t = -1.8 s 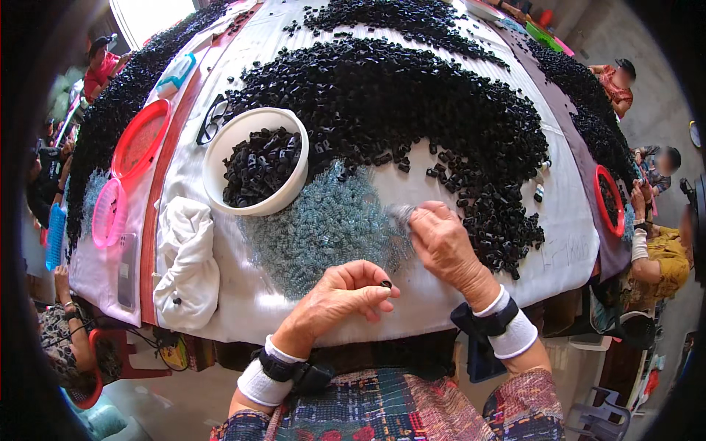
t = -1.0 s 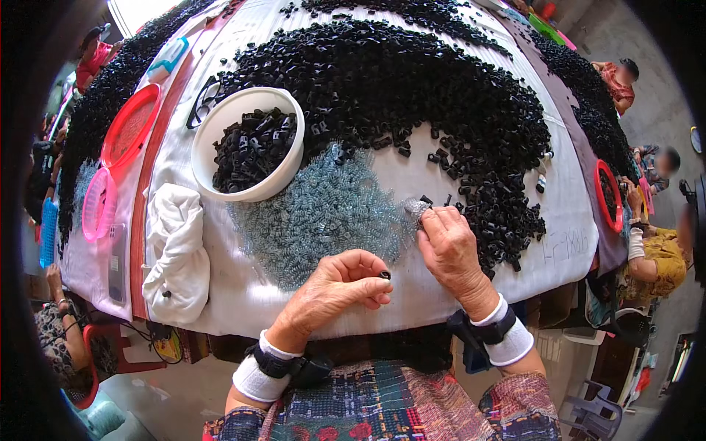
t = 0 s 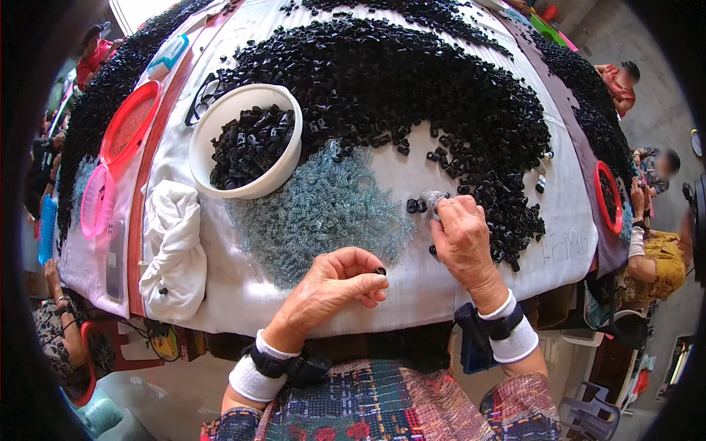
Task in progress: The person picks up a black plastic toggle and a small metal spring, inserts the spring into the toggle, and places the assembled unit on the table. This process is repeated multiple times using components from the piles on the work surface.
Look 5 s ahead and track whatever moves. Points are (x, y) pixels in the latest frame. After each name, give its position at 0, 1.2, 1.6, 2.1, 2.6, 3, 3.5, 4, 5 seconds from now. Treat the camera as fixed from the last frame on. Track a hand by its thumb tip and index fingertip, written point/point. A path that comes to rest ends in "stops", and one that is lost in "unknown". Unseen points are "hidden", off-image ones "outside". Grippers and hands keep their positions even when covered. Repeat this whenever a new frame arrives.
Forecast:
black plastic toggle: (379, 271) (398, 259) (396, 258) (391, 256) (393, 259) (393, 260) (394, 259) (387, 257) (383, 256)
left hand: (381, 276)/(382, 271) (398, 269)/(397, 257) (396, 268)/(395, 256) (390, 266)/(389, 253) (393, 269)/(392, 256) (394, 270)/(392, 256) (394, 268)/(392, 255) (387, 265)/(385, 256) (383, 264)/(381, 256)
right hand: (437, 223)/(436, 206) (415, 259)/(411, 236) (409, 256)/(403, 236) (411, 257)/(409, 241) (410, 254)/(404, 240) (410, 257)/(405, 242) (424, 254)/(424, 235) (451, 189)/(452, 182) (465, 189)/(462, 182)

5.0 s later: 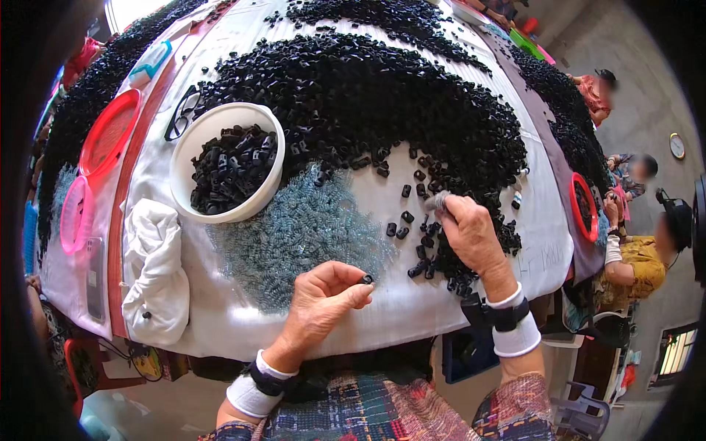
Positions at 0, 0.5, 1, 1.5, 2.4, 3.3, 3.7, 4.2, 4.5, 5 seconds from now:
right hand: (445, 210)/(442, 203) (429, 226)/(428, 206) (514, 215)/(517, 209) (445, 171)/(440, 153) (430, 200)/(419, 191) (429, 216)/(425, 208) (406, 233)/(399, 221) (402, 230)/(392, 213) (407, 232)/(399, 218) (387, 265)/(384, 247)

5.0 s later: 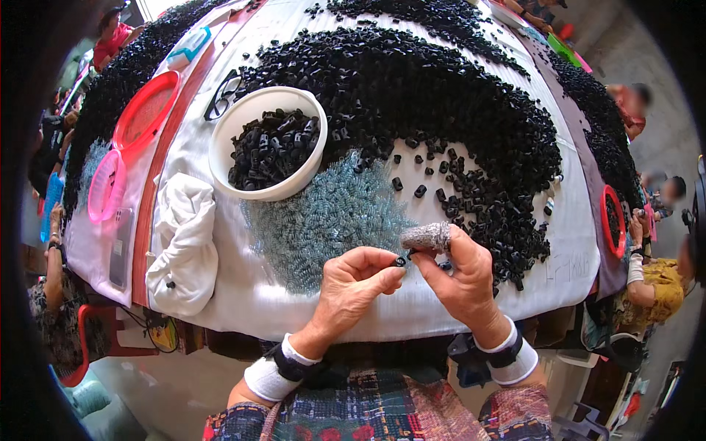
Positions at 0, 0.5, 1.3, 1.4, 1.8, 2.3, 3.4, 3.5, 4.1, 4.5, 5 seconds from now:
left hand: (399, 271)/(397, 259) (402, 274)/(398, 263) (398, 269)/(398, 265) (395, 268)/(397, 265) (397, 272)/(398, 273) (394, 261)/(400, 264) (273, 145)/(285, 143) (274, 148)/(286, 145) (387, 278)/(383, 272) (389, 280)/(388, 272) (391, 291)/(391, 280)
right hand: (418, 255)/(417, 237) (412, 262)/(416, 251) (405, 279)/(412, 252) (397, 282)/(409, 246) (396, 283)/(409, 270) (400, 274)/(419, 266) (439, 198)/(444, 181) (439, 199)/(443, 181) (397, 284)/(397, 271) (456, 222)/(456, 205) (457, 219)/(457, 208)

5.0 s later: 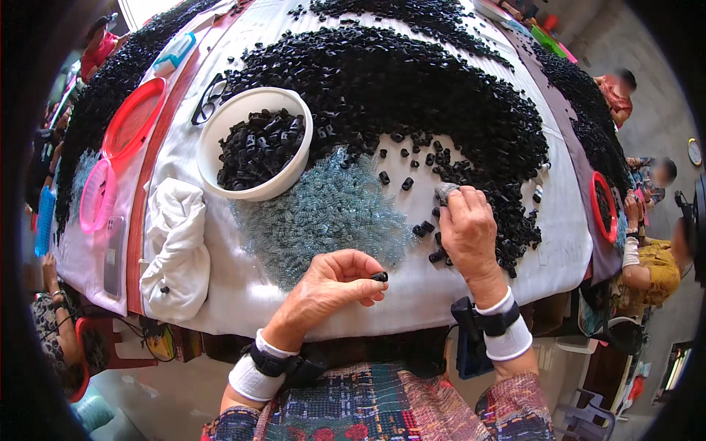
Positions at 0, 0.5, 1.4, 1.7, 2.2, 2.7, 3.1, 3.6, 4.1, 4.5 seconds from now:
black plastic toggle: (379, 277) (377, 275) (376, 269) (381, 263) (382, 246) (376, 240) (374, 237) (386, 250) (382, 254) (388, 251)
small metal spring: hidden hidden hidden hidden (392, 251) (389, 247) (405, 236) (395, 245) (389, 257) (395, 256)
left hand: (382, 284)/(382, 274) (380, 283)/(379, 273) (379, 277)/(378, 265) (383, 270)/(380, 259) (390, 256)/(378, 243) (382, 248)/(372, 237) (377, 244)/(370, 231) (386, 259)/(381, 242) (383, 261)/(381, 249) (385, 257)/(385, 245)
right hand: (446, 210)/(445, 199) (438, 240)/(435, 229) (428, 243)/(429, 230) (429, 245)/(428, 233) (400, 255)/(396, 235) (395, 244)/(393, 228) (411, 239)/(412, 222) (406, 245)/(403, 228) (398, 252)/(395, 236) (402, 258)/(398, 237)

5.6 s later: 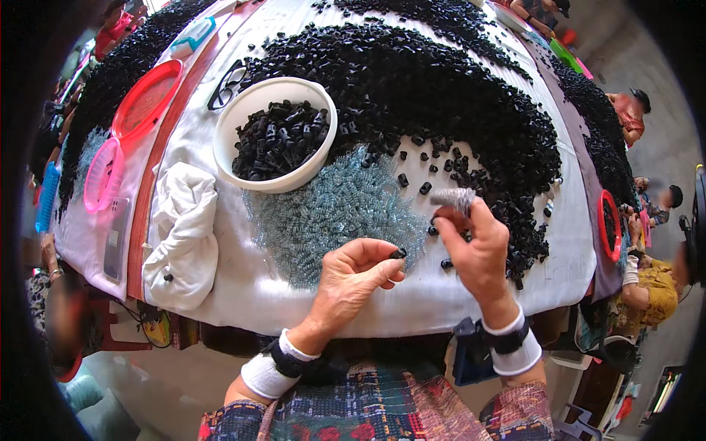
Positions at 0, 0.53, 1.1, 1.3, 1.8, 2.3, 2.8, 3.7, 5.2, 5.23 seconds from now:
black plastic toggle: (398, 254) (401, 257) (400, 257) (403, 256) (400, 254) (403, 264) (403, 264) (406, 274) hidden hidden
black toggle plunger: (434, 229) (410, 249) (406, 253) (408, 253) hidden hidden hidden hidden hidden hidden
left hand: (398, 262)/(396, 251) (404, 265)/(398, 254) (403, 265)/(397, 257) (403, 261)/(399, 256) (396, 259)/(397, 258) (398, 266)/(399, 267) (396, 259)/(398, 261) (401, 273)/(403, 280) (381, 245)/(384, 246) (381, 246)/(384, 247)
right hand: (442, 220)/(445, 204) (418, 250)/(422, 234) (413, 258)/(419, 250) (415, 261)/(422, 261) (394, 274)/(414, 249) (394, 278)/(413, 271) (398, 272)/(414, 263) (400, 284)/(415, 269) (453, 171)/(452, 148) (451, 168)/(450, 144)

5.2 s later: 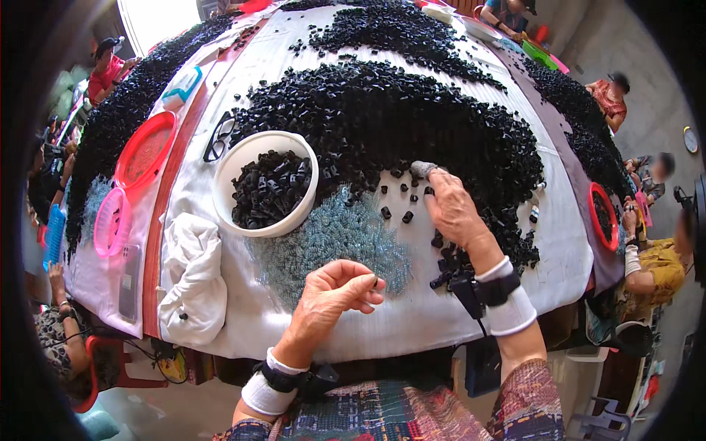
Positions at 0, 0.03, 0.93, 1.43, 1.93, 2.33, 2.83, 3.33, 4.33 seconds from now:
black plastic toggle: (375, 282) (376, 281) (375, 291) (371, 285) (370, 286) (375, 283) (374, 285) (382, 283) (393, 287)
small metal spring: hidden hidden hidden hidden hidden hidden hidden (416, 279) (398, 284)
left hand: (367, 274)/(371, 274) (367, 275)/(371, 275) (372, 295)/(374, 287) (366, 289)/(369, 280) (365, 290)/(369, 282) (371, 290)/(374, 279) (373, 289)/(376, 279) (379, 284)/(382, 279) (392, 295)/(394, 285)
right hand: (431, 196)/(427, 174) (429, 193)/(425, 171) (435, 240)/(431, 229) (418, 228)/(414, 216) (426, 232)/(423, 223) (431, 254)/(428, 244) (424, 255)/(419, 241) (422, 275)/(426, 243) (407, 285)/(405, 268)

